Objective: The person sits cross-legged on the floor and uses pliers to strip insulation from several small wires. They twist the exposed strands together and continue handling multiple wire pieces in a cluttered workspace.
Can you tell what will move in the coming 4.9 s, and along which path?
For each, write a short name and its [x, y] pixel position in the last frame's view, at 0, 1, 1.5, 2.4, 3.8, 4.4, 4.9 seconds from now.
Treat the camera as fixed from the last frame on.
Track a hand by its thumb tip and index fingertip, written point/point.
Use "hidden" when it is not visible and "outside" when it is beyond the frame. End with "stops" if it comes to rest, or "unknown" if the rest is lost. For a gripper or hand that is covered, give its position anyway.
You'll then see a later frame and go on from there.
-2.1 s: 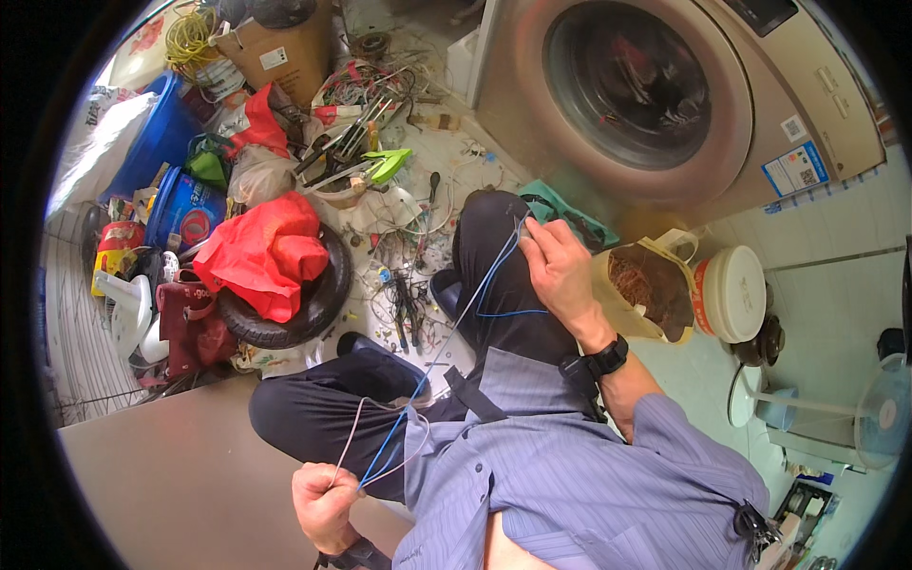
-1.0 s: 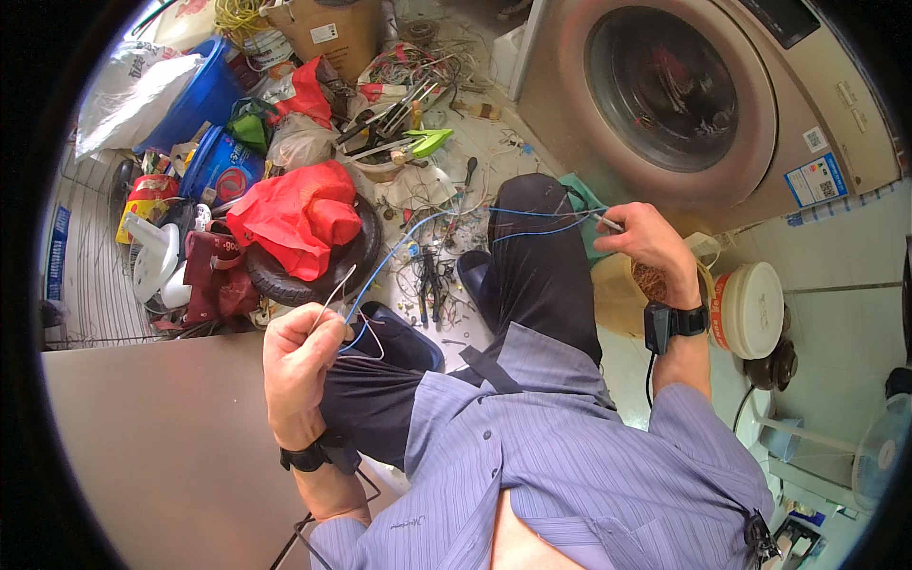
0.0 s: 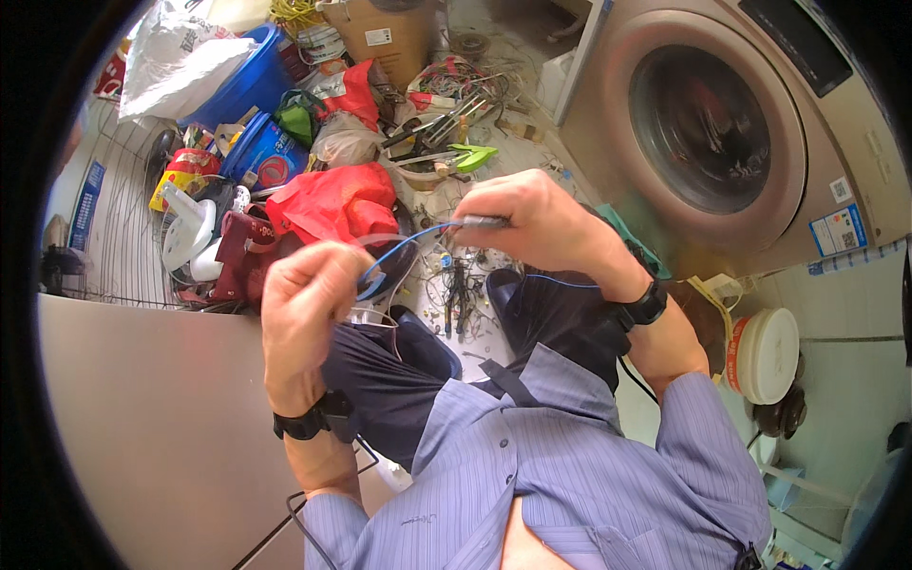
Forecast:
bunch of thin blue and pale wires: [399, 247] [518, 242] [540, 272] [482, 238] [453, 227] [450, 223] [443, 221]
grey metal utility knife: [482, 222] [568, 211] [607, 211] [516, 189] [478, 206] [474, 223] [472, 225]
left hand: [346, 261]/[362, 270] [504, 257]/[513, 263] [522, 287]/[529, 296] [475, 260]/[487, 268] [452, 231]/[459, 237] [429, 211]/[444, 220] [439, 215]/[442, 221]
right hand: [461, 239]/[460, 224] [538, 188]/[535, 200] [591, 184]/[582, 195] [510, 161]/[499, 175] [463, 217]/[474, 231] [457, 240]/[468, 247] [454, 236]/[462, 246]

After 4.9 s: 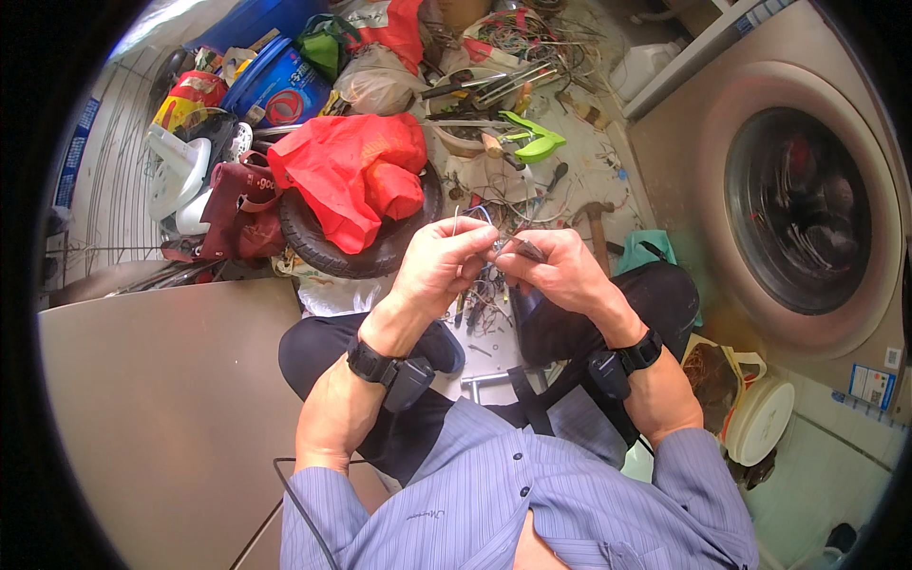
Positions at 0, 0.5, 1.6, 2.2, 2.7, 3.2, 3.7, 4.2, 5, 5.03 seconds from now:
bunch of thin blue and pale wires: [492, 237] [490, 233] [468, 192] [491, 205] [482, 205] [519, 230] [512, 230] [508, 229] [432, 207] [426, 202]
grey metal utility knife: [527, 249] [544, 233] [630, 200] [627, 198] [596, 207] [565, 235] [558, 229] [549, 213] [608, 213] [610, 214]
left hand: [488, 228]/[491, 236] [489, 232]/[489, 237] [366, 186]/[376, 196] [393, 191]/[405, 209] [405, 179]/[421, 181] [513, 236]/[515, 237] [509, 239]/[514, 245] [511, 239]/[515, 245] [263, 182]/[269, 195] [255, 185]/[262, 196]
right hand: [503, 260]/[509, 273] [514, 240]/[516, 249] [603, 182]/[597, 181] [604, 178]/[600, 181] [572, 183]/[567, 192] [541, 196]/[524, 209] [525, 222]/[520, 228] [518, 228]/[519, 237] [583, 201]/[582, 208] [583, 200]/[582, 208]

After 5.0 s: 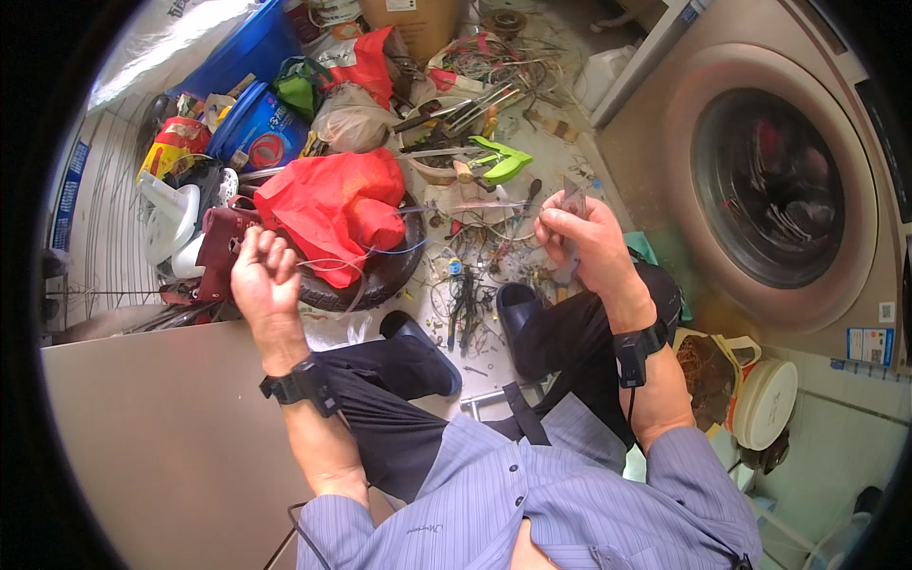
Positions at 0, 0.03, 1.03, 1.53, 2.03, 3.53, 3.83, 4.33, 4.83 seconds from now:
bunch of thin blue and pale wires: [406, 235] [400, 231] [496, 256] [492, 249] [491, 254] [485, 249] stops
grey metal utility knife: [571, 221] [574, 222] [541, 237] [542, 223] [529, 240] [522, 243] stops
left hand: [252, 225]/[258, 237] [245, 228]/[252, 237] [489, 266]/[490, 254] [485, 266]/[488, 264] [476, 254]/[486, 254] [481, 259]/[487, 256] [473, 255]/[479, 253] [479, 258]/[487, 258] [467, 250]/[475, 250]
right hand: [546, 213]/[547, 220] [546, 212]/[547, 220] [514, 257]/[511, 262] [514, 234]/[514, 241] [505, 254]/[504, 254] [496, 248]/[492, 249] stops

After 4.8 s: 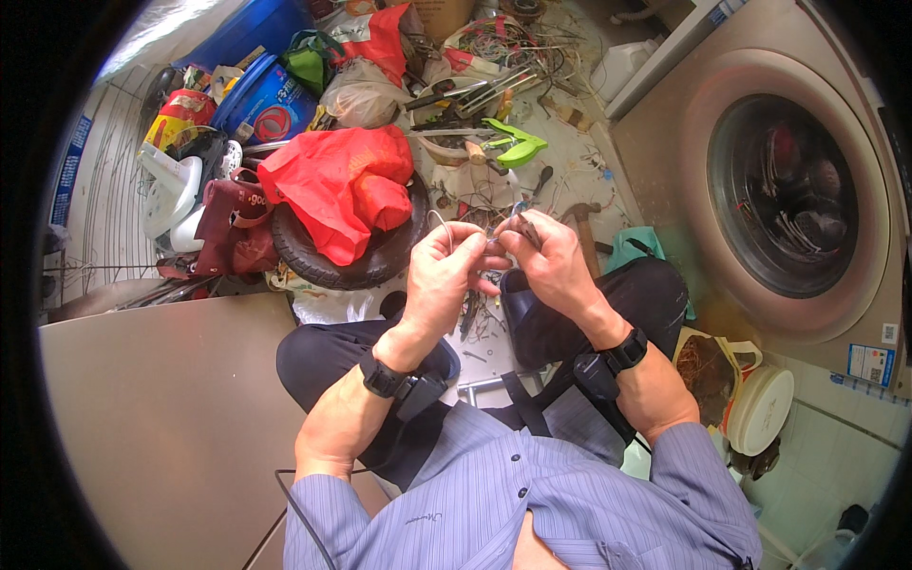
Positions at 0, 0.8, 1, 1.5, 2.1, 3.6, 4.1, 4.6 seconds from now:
bunch of thin blue and pale wires: [492, 238] [490, 236] [491, 236] [495, 236] [477, 222] [490, 244] [498, 243] [497, 241]
grey metal utility knife: [529, 232] [523, 236] [522, 236] [531, 233] [551, 213] [538, 234] [546, 221] [531, 235]
left hand: [478, 232]/[486, 233] [483, 237]/[491, 240] [486, 239]/[493, 242] [480, 234]/[486, 237] [420, 203]/[427, 204] [477, 232]/[481, 235] [483, 231]/[486, 241] [501, 252]/[498, 256]
right hand: [510, 234]/[505, 232] [505, 241]/[503, 236] [506, 241]/[505, 237] [511, 234]/[512, 230] [526, 221]/[525, 225] [511, 248]/[512, 249] [517, 234]/[519, 238] [507, 247]/[505, 249]

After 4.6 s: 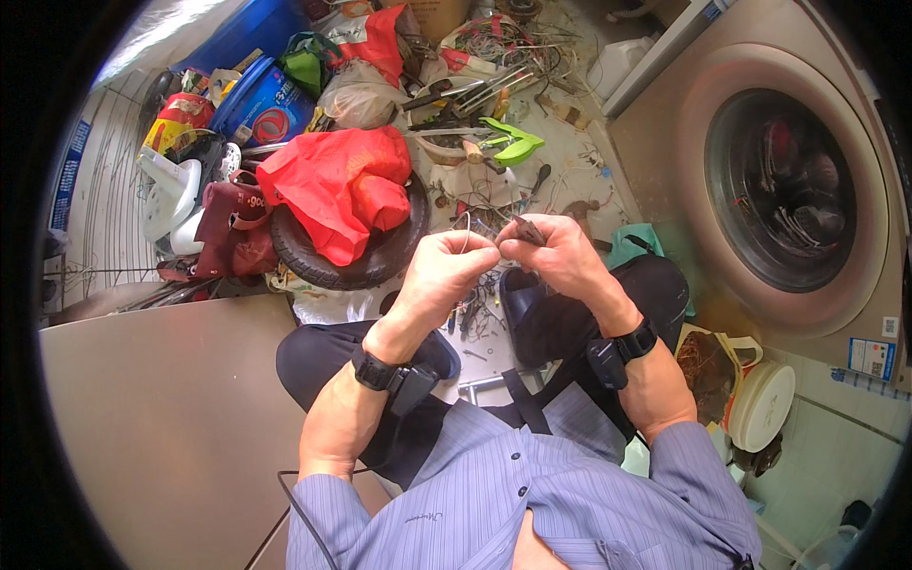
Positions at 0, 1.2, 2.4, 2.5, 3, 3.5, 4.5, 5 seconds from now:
bunch of thin blue and pale wires: [494, 239] [489, 215] [506, 216] [506, 215] [521, 229] [506, 228] [504, 217] [506, 210]
grey metal utility knife: [529, 232] [581, 229] [644, 207] [637, 213] [571, 215] [548, 223] [550, 219] [567, 215]
left hand: [498, 250]/[496, 254] [441, 214]/[441, 221] [397, 206]/[411, 204] [385, 198]/[401, 193] [497, 213]/[515, 228] [492, 206]/[505, 211] [497, 213]/[499, 223] [493, 217]/[494, 228]
right hand: [505, 245]/[503, 247] [576, 189]/[567, 192] [629, 190]/[624, 194] [619, 193]/[615, 198] [540, 230]/[537, 233] [516, 240]/[516, 243] [521, 224]/[520, 229] [540, 200]/[534, 208]

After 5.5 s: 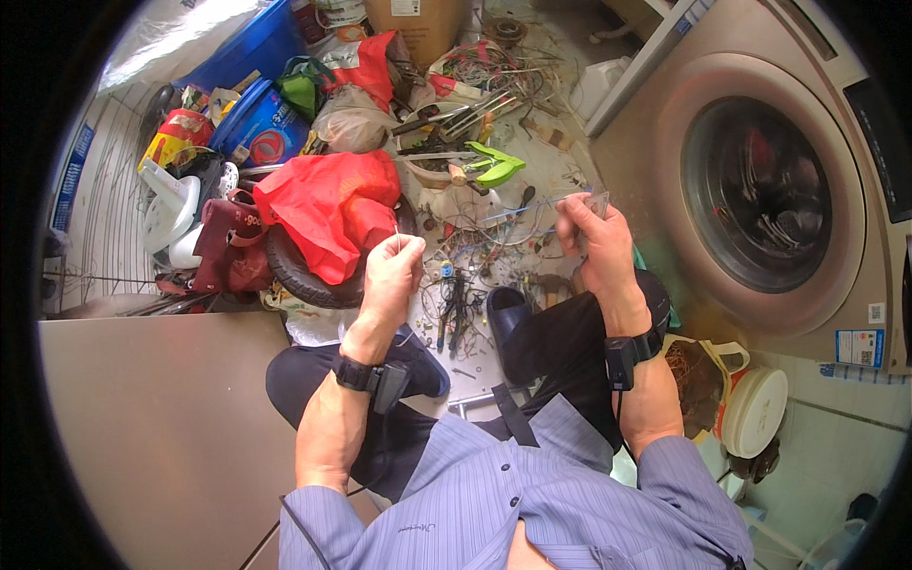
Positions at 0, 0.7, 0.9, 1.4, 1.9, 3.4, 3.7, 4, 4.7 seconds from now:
bunch of thin blue and pale wires: [484, 228] [501, 237] [502, 237] [495, 236] [499, 242] [502, 237] [544, 270] [541, 292] [491, 302]
grey metal utility knife: [593, 217] [541, 229] [557, 219] [563, 224] [547, 232] [746, 266] [759, 328] [719, 335] [563, 325]
left hand: [423, 238]/[421, 246] [481, 241]/[490, 225] [494, 251]/[501, 251] [482, 251]/[488, 259] [487, 257]/[496, 262] [368, 208]/[375, 212] [383, 213]/[392, 218] [409, 227]/[419, 231] [407, 224]/[422, 228]
right hand: [575, 196]/[564, 206] [517, 231]/[511, 242] [530, 221]/[526, 232] [539, 219]/[534, 196] [522, 234]/[520, 232] [755, 234]/[746, 233] [767, 297]/[760, 298] [714, 320]/[712, 319] [576, 332]/[576, 316]

